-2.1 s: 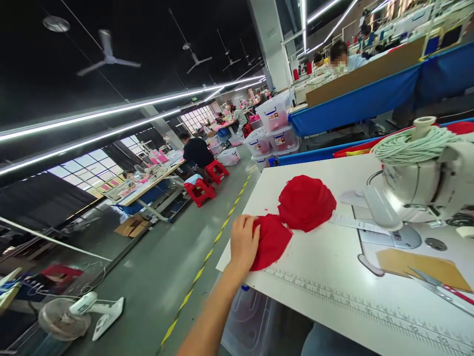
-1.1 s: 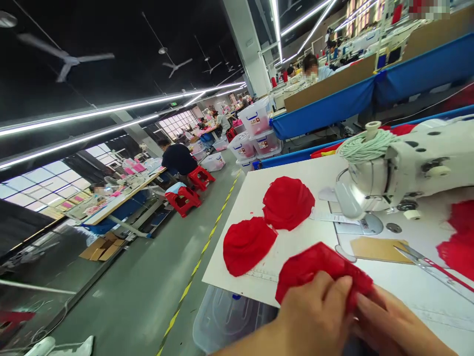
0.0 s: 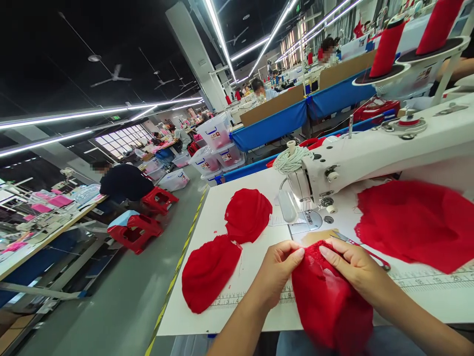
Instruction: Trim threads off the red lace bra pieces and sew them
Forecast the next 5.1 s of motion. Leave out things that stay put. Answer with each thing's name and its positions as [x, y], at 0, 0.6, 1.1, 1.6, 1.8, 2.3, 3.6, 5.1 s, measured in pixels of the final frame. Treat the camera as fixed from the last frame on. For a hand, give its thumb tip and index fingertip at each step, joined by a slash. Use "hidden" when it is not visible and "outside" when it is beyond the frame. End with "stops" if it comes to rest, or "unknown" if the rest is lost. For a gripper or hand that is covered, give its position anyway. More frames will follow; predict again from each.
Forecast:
red lace bra piece: [330, 295] [329, 296] [328, 296] [323, 295] [322, 294] [322, 294] [316, 297] [318, 297]
left hand: [310, 247]/[307, 261] [313, 247]/[307, 261] [314, 248]/[311, 261] [307, 245]/[305, 258] [306, 245]/[304, 258] [305, 245]/[304, 257] [303, 243]/[296, 255] [306, 259]/[309, 255]
right hand: [316, 247]/[318, 263] [316, 254]/[309, 265] [313, 265]/[307, 264] [311, 263]/[304, 268] [311, 264]/[302, 266] [313, 265]/[302, 266] [304, 262]/[307, 278] [312, 265]/[310, 273]

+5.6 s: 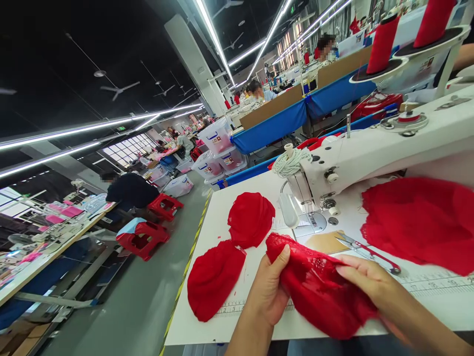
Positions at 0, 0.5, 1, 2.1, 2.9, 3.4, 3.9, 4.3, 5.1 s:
red lace bra piece: [318, 285] [315, 285] [312, 286] [308, 267] [313, 263] [310, 260] [300, 261] [301, 261] [307, 277]
left hand: [293, 245]/[294, 247] [287, 237]/[284, 240] [278, 240]/[279, 241] [285, 242]/[291, 239] [288, 247]/[288, 239] [286, 251]/[283, 241] [279, 256]/[276, 247] [286, 254]/[271, 240] [292, 249]/[296, 267]
right hand: [329, 268]/[322, 262] [315, 276]/[312, 291] [314, 284]/[312, 297] [323, 267]/[313, 269] [350, 259]/[347, 255] [352, 243]/[339, 238] unknown

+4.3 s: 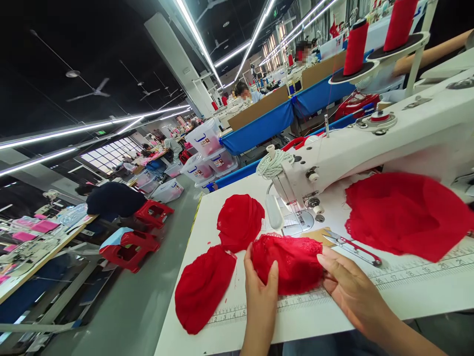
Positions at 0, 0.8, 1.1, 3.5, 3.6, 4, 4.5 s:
red lace bra piece: [289, 263] [295, 280] [296, 279] [364, 270] [364, 276] [364, 301] [460, 272]
left hand: [275, 257]/[259, 243] [280, 251]/[284, 270] [282, 254]/[288, 272] [310, 263]/[296, 236] [346, 300]/[309, 244] unknown
right hand: [315, 252]/[314, 254] [313, 254]/[319, 277] [311, 255]/[311, 271] unknown

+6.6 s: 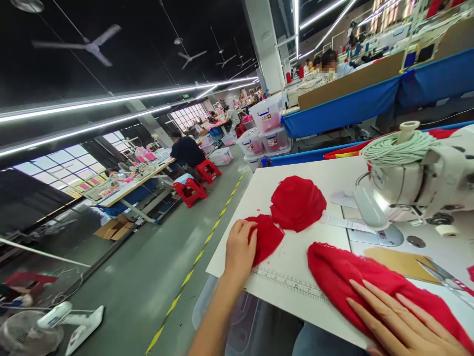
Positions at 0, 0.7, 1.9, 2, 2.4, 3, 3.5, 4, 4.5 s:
red lace bra piece: [351, 301] [310, 294] [242, 261] stops
red lace bra piece: hidden hidden [260, 219] [259, 221] [229, 200] [366, 302] [378, 295] [374, 297] [373, 296]
stack of red lace bra pieces: [262, 238] [257, 236] [260, 221] stops
left hand: [255, 233]/[262, 230] [252, 228]/[253, 221] [258, 218]/[262, 218] [256, 215]/[260, 219] [216, 189]/[220, 192] [349, 283]/[349, 278] [389, 263]/[364, 266] [386, 273]/[366, 273] [384, 262]/[376, 273]

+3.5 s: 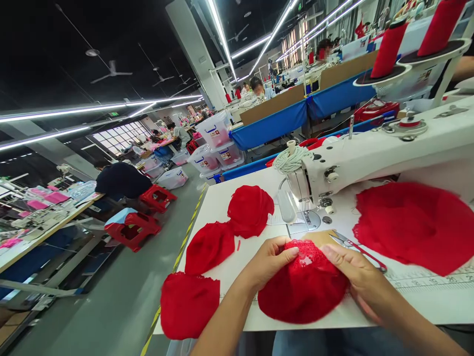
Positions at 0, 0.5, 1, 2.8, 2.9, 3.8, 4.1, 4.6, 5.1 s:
red lace bra piece: [304, 283] [303, 285] [303, 284] [318, 260] [314, 259] [305, 259] [310, 275] [307, 286] [310, 287]
left hand: [305, 252]/[295, 260] [304, 261]/[298, 265] [302, 253]/[304, 262] [273, 237]/[275, 233] [276, 243]/[276, 231] [269, 244]/[267, 235] [284, 272]/[288, 266] [317, 284]/[316, 272] [332, 299]/[322, 300]
right hand: [322, 246]/[317, 260] [321, 246]/[316, 253] [322, 247]/[316, 245] [356, 234]/[346, 230] unknown

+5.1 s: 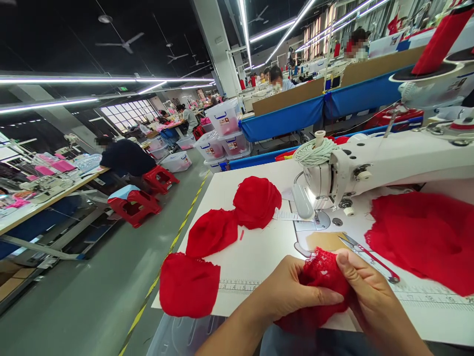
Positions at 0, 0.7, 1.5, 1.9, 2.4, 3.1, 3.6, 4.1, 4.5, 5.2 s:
red lace bra piece: [320, 285] [320, 287] [332, 287] [327, 295] [335, 304] [323, 285] [314, 258] [315, 263] [307, 250] [304, 246]
left hand: [349, 302]/[332, 300] [350, 291]/[334, 294] [359, 306]/[332, 312] [355, 325]/[320, 322] outside [328, 264]/[329, 270] [303, 226]/[303, 241] [309, 230]/[304, 248] [296, 223]/[294, 233] [289, 216]/[289, 227]
right hand: [334, 256]/[329, 263] [334, 254]/[334, 268] [335, 244]/[340, 246] [332, 235]/[335, 239] [324, 229]/[332, 241] [313, 235]/[315, 233] [337, 282]/[333, 281] [318, 258]/[311, 246] [326, 249]/[324, 255] [327, 246]/[333, 271]

